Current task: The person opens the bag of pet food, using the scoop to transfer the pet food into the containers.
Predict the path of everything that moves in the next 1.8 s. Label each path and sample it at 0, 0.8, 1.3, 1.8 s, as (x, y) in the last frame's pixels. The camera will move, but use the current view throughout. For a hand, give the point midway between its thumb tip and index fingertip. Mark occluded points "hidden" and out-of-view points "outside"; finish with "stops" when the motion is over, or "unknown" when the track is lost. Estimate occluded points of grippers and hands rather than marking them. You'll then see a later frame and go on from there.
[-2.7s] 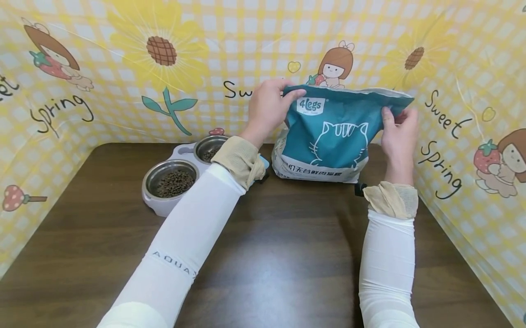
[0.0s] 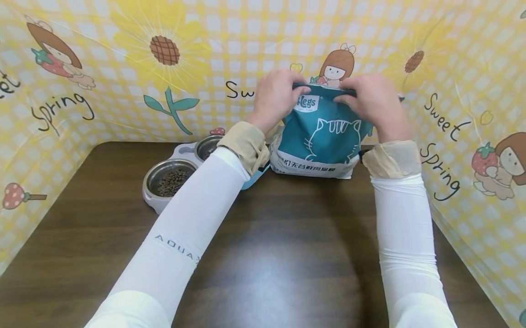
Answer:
left hand: (300, 89) (296, 90) (288, 92) unknown
right hand: (330, 97) (316, 95) (348, 94) unknown

